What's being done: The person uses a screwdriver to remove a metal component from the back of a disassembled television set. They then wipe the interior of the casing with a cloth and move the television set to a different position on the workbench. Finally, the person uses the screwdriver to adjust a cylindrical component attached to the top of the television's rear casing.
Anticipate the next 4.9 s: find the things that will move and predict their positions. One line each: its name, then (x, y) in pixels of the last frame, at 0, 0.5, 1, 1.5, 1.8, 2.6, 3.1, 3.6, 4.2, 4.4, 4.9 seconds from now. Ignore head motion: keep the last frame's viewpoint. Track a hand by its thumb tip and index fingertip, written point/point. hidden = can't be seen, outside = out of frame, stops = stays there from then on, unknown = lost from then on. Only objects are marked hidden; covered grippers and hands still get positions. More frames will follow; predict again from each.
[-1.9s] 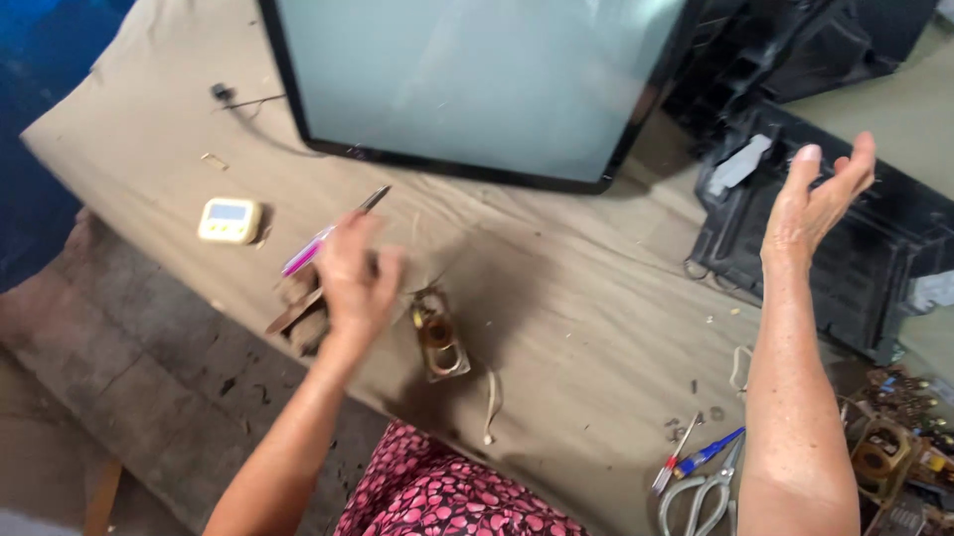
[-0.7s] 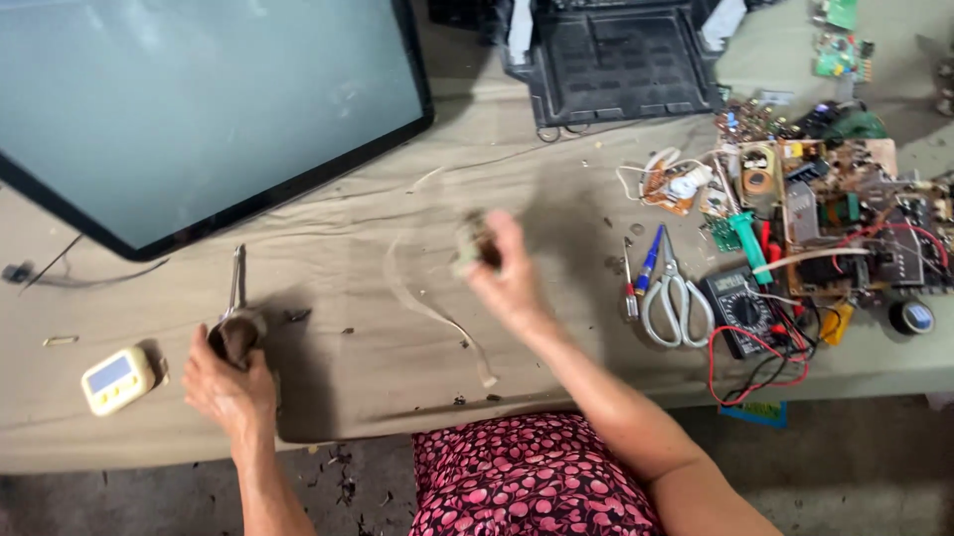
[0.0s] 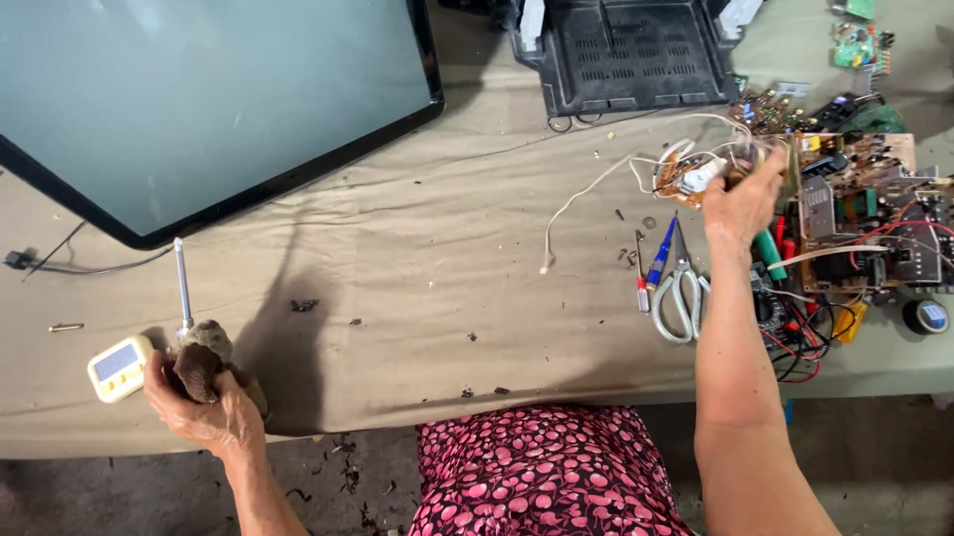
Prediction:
brown patterned cloth: (204, 368) (170, 379) (359, 289) (524, 283) (570, 281) (653, 295) (655, 294) (733, 298) (756, 303) (752, 303) (710, 276)
purple-handled screwdriver: (186, 313) (146, 318) (371, 227) (547, 219) (597, 213) (690, 228) (696, 228) (790, 237) (794, 261) (785, 261) (693, 223)
small speaker with white wire: (760, 161) (733, 167) (724, 192) stops
small dark screws: (304, 305) (304, 305) (304, 305) hidden hidden hidden (231, 322) (418, 217) (530, 227) (561, 230) (630, 236)
left hand: (218, 387)/(158, 353) (187, 395)/(113, 376) (381, 302)/(343, 259) (382, 290)/(350, 284) (322, 294)/(285, 303) (281, 321)/(288, 301) (215, 320)/(222, 319) (416, 215)/(413, 220) (628, 231)/(625, 231) (632, 240)/(623, 237) (486, 252)/(488, 242)
right hand: (721, 182)/(783, 152) (687, 180)/(741, 162) (429, 287)/(413, 247) (540, 229)/(516, 228) (598, 233)/(565, 225) (694, 254)/(656, 242) (704, 252)/(666, 242) (794, 263)/(749, 243) (813, 276)/(770, 256) (805, 275)/(764, 255) (696, 262)/(723, 261)

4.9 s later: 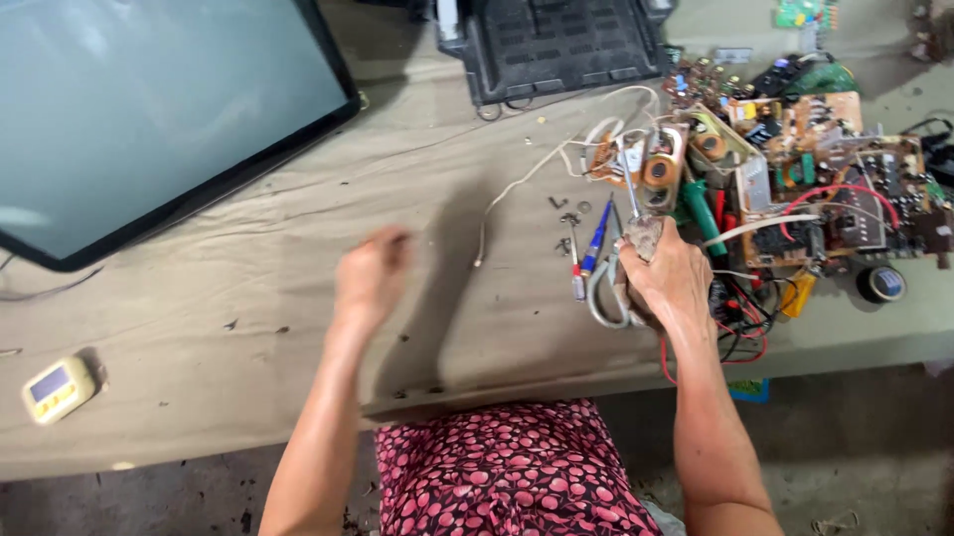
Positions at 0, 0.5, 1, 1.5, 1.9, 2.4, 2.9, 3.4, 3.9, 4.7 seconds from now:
CRT picture tube: (149, 104) (149, 104) (149, 104) (149, 104) (149, 104) (149, 104) (149, 104) (149, 104) (75, 22) (54, 21)
brown patterned cloth: (641, 256) (645, 240) (583, 261) (619, 292) (619, 292) (650, 239) (564, 264) stops
purple-handled screwdriver: (634, 201) (623, 213) (598, 204) (607, 206) (607, 206) (607, 206) hidden hidden hidden hidden
left hand: (403, 249)/(407, 238) (229, 340)/(208, 327) (215, 349)/(214, 335) (218, 339)/(210, 342) (250, 321)/(239, 320) (550, 235)/(551, 229) (262, 92)/(263, 97) outside outside outside
right hand: (625, 242)/(655, 239) (632, 243)/(667, 239) (583, 250)/(627, 214) (479, 280)/(494, 243) (545, 271)/(568, 239) (660, 262)/(682, 236) (559, 149)/(570, 157) outside outside outside

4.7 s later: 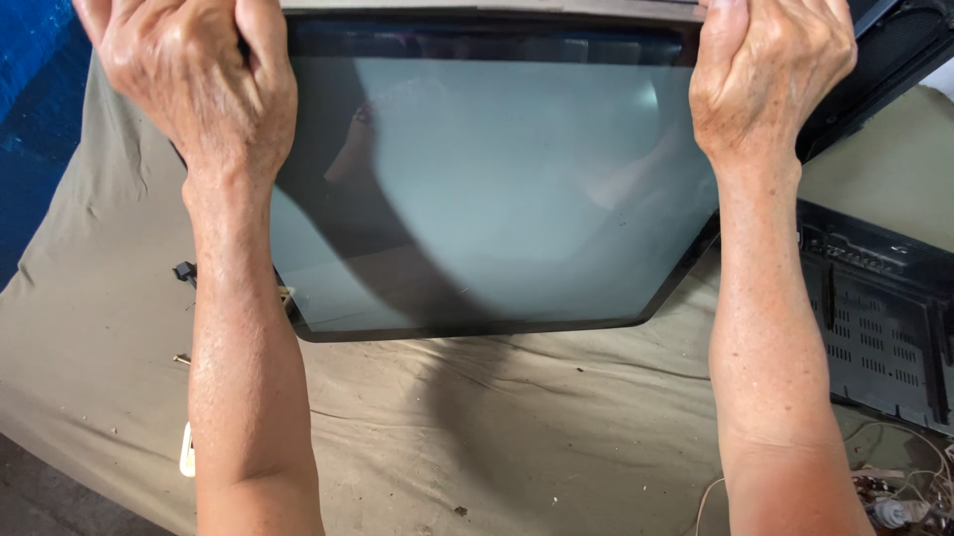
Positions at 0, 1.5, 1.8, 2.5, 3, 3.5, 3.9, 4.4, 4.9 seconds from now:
CRT picture tube: (484, 171) (531, 279) (530, 270) (593, 494) outside (531, 479) (512, 471) (517, 488) (510, 491)
left hand: outside/(223, 73) (62, 177)/outside (44, 208)/outside unknown
right hand: outside/(705, 27) (907, 63)/(910, 73) (927, 96)/(863, 97) outside outside outside outside outside outside

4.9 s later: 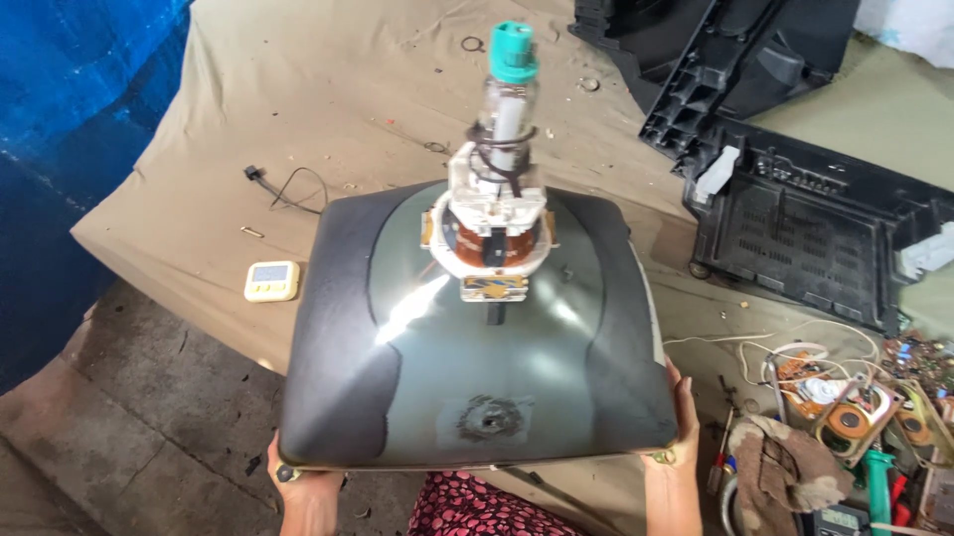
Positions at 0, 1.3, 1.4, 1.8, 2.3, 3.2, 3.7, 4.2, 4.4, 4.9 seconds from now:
CRT picture tube: (480, 316) (478, 316) (479, 317) (476, 315) (478, 317) (486, 334) stops
dark tabbed magnet rings: (501, 152) (501, 152) (501, 152) (501, 152) (501, 152) (501, 152) (544, 175) (519, 171) (521, 181) (517, 181)
right hand: (688, 378)/(657, 351) (690, 383)/(671, 366) (690, 385)/(672, 368) (690, 385)/(670, 370) (691, 381)/(667, 367) (674, 322)/(684, 271) (579, 190)/(574, 160) (585, 221)/(603, 172) (595, 245)/(621, 194) (701, 268)/(694, 261)

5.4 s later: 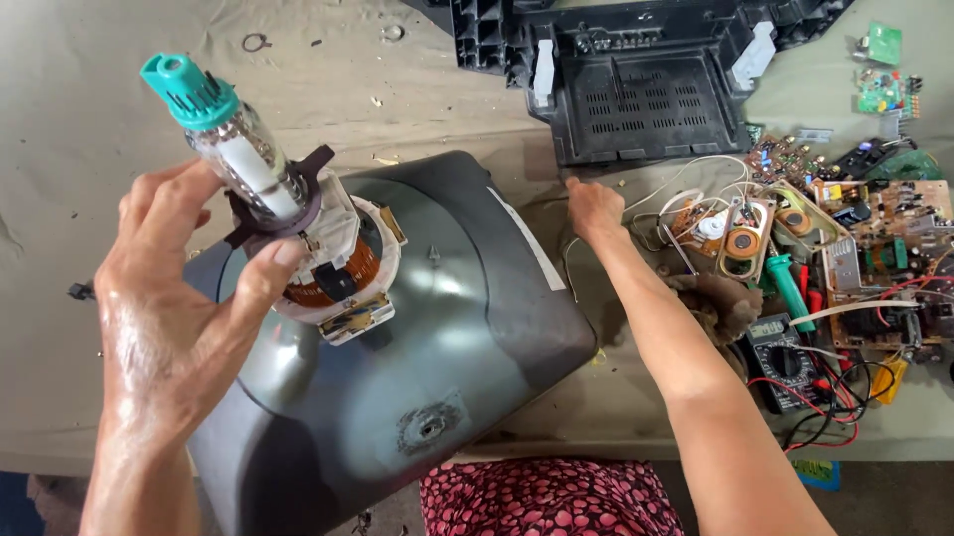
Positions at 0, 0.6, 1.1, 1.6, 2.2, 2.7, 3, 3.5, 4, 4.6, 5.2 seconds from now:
thin black ring: hidden (563, 187) (477, 143) (81, 3) (122, 278) (122, 278) (122, 278) (188, 247) (169, 251) hidden hidden
dark tabbed magnet rings: (280, 205) (272, 201) (272, 201) (253, 209) (242, 230) (242, 230) (242, 230) (247, 214) (241, 216) (261, 207) (270, 198)
left hand: (293, 243)/(243, 162) (226, 253)/(183, 184) (241, 246)/(188, 181) (234, 258)/(201, 187) (107, 285)/(94, 187) (133, 194)/(124, 152) (159, 191)/(166, 152) (231, 255)/(187, 188) (211, 260)/(203, 190) (237, 233)/(225, 168) (229, 220)/(221, 198)
right hand: (592, 204)/(577, 194) (573, 186)/(572, 186) (491, 142)/(495, 150) outside/(188, 13) (214, 117)/(187, 66) (178, 123)/(181, 97) (254, 137)/(237, 113) (289, 199)/(251, 170) (271, 227)/(255, 173) (339, 241)/(333, 184) (781, 276)/(792, 259)

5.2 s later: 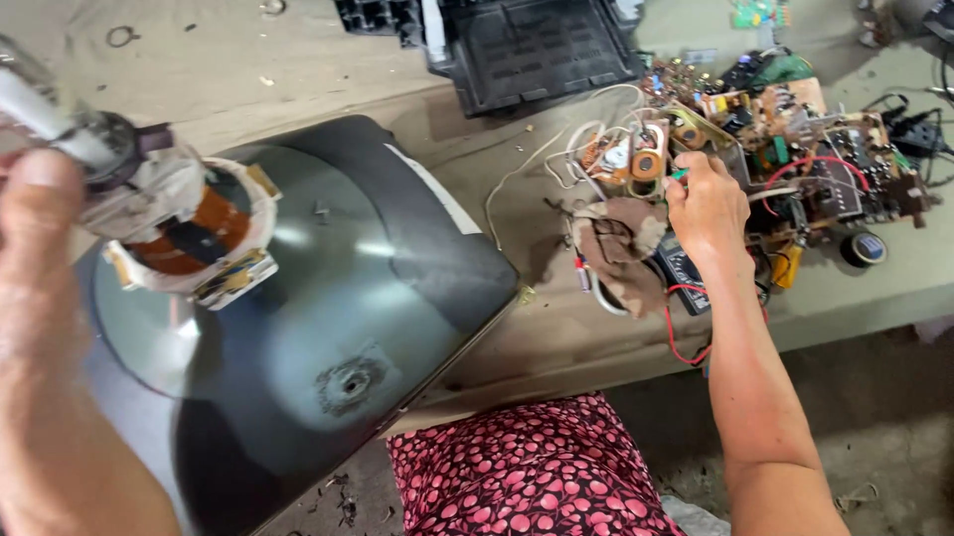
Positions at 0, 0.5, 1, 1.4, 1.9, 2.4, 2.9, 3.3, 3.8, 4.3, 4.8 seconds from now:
brown patterned cloth: (620, 250) (620, 250) (620, 250) (619, 215) (592, 247) stops
purple-handled screwdriver: hidden hidden hidden hidden (602, 154) (543, 208) (412, 328) (295, 389) (334, 315) (270, 285) (276, 200)
small red-handled screwdriver: (580, 265) (580, 265) (575, 259) (550, 265) stops
right hand: (673, 180)/(680, 162) (674, 237)/(676, 220) (567, 291)/(588, 278) (584, 235)/(591, 238) (585, 179)/(606, 179) (631, 120)/(638, 139) (393, 307)/(385, 316) (304, 342)/(294, 331) (366, 339)/(338, 302) (300, 315)/(273, 275) (307, 224)/(252, 184)

